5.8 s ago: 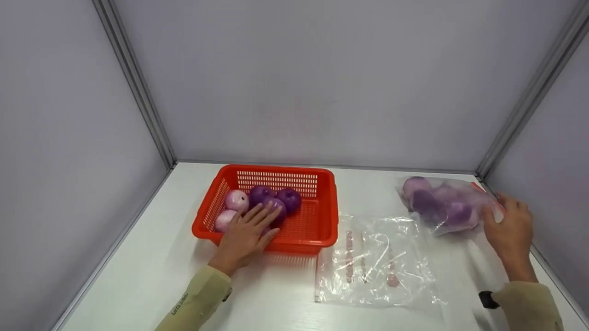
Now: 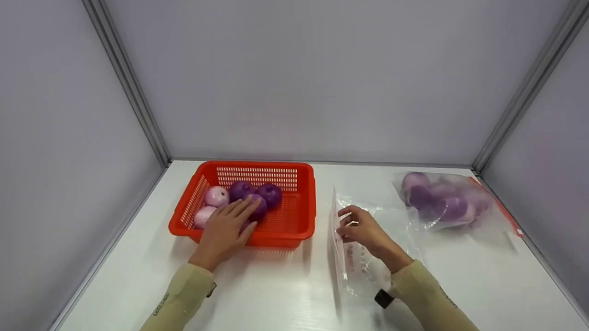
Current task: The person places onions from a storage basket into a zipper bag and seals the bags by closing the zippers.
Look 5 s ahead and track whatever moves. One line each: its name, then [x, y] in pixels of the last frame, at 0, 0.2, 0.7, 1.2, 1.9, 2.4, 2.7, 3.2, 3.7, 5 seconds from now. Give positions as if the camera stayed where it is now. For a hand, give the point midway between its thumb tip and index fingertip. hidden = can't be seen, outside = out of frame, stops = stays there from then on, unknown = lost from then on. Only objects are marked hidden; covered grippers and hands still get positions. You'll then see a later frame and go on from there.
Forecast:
clear zipper bag with white slider: [373, 246] [372, 240] [365, 235] [360, 230] [356, 217] [361, 225] [354, 221] [364, 226] [390, 236] [394, 237]
left hand: [262, 211] [280, 208] [327, 217] [319, 219] [310, 214] [319, 217] [303, 217] [313, 220] [284, 201] [248, 219]
right hand: [336, 222] [338, 217] [333, 215] [340, 215] [396, 209] [373, 211] [388, 208] [378, 210] stops

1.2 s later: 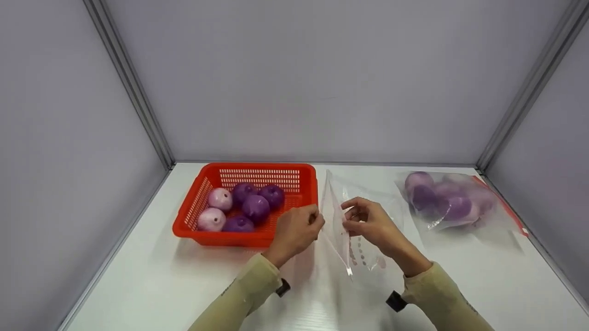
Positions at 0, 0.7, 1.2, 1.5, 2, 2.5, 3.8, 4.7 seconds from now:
clear zipper bag with white slider: [363, 230] [358, 217] [364, 226] [356, 221] [367, 227] [392, 237] stops
purple onion: [239, 225] [239, 225] [239, 225] [239, 225] [239, 225] [239, 225] [245, 222] [245, 208]
left hand: [321, 219] [312, 214] [321, 218] [306, 217] [315, 221] [287, 202] [251, 221] [256, 204]
right hand: [342, 215] [398, 209] [376, 211] [390, 208] [381, 210] stops

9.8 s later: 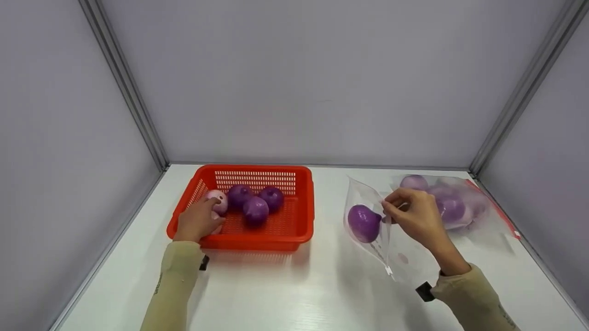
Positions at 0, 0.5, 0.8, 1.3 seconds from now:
pale pink and purple onion: [213, 222] [221, 225] [222, 224] [230, 214]
left hand: [224, 208] [231, 215] [232, 216] [240, 207]

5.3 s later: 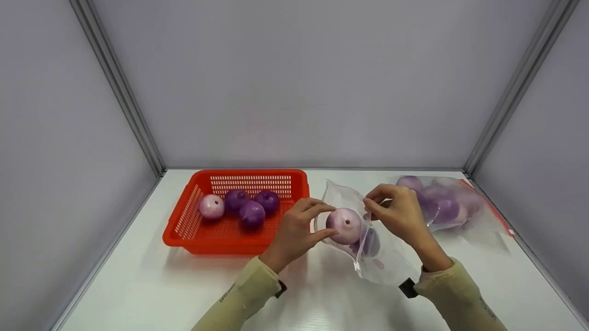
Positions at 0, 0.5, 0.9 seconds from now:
left hand: [337, 218] [309, 197] [267, 192]

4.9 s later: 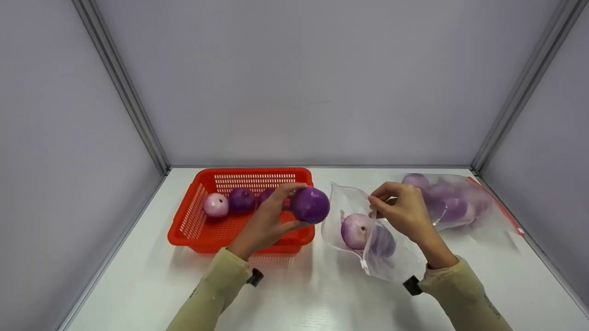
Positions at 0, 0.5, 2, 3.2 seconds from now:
pale pink and purple onion: [358, 231] [355, 232] [375, 237] [376, 238]
purple onion: [310, 205] [328, 210] [351, 232] [351, 234]
left hand: [309, 207] [328, 210] [305, 198] [277, 169]

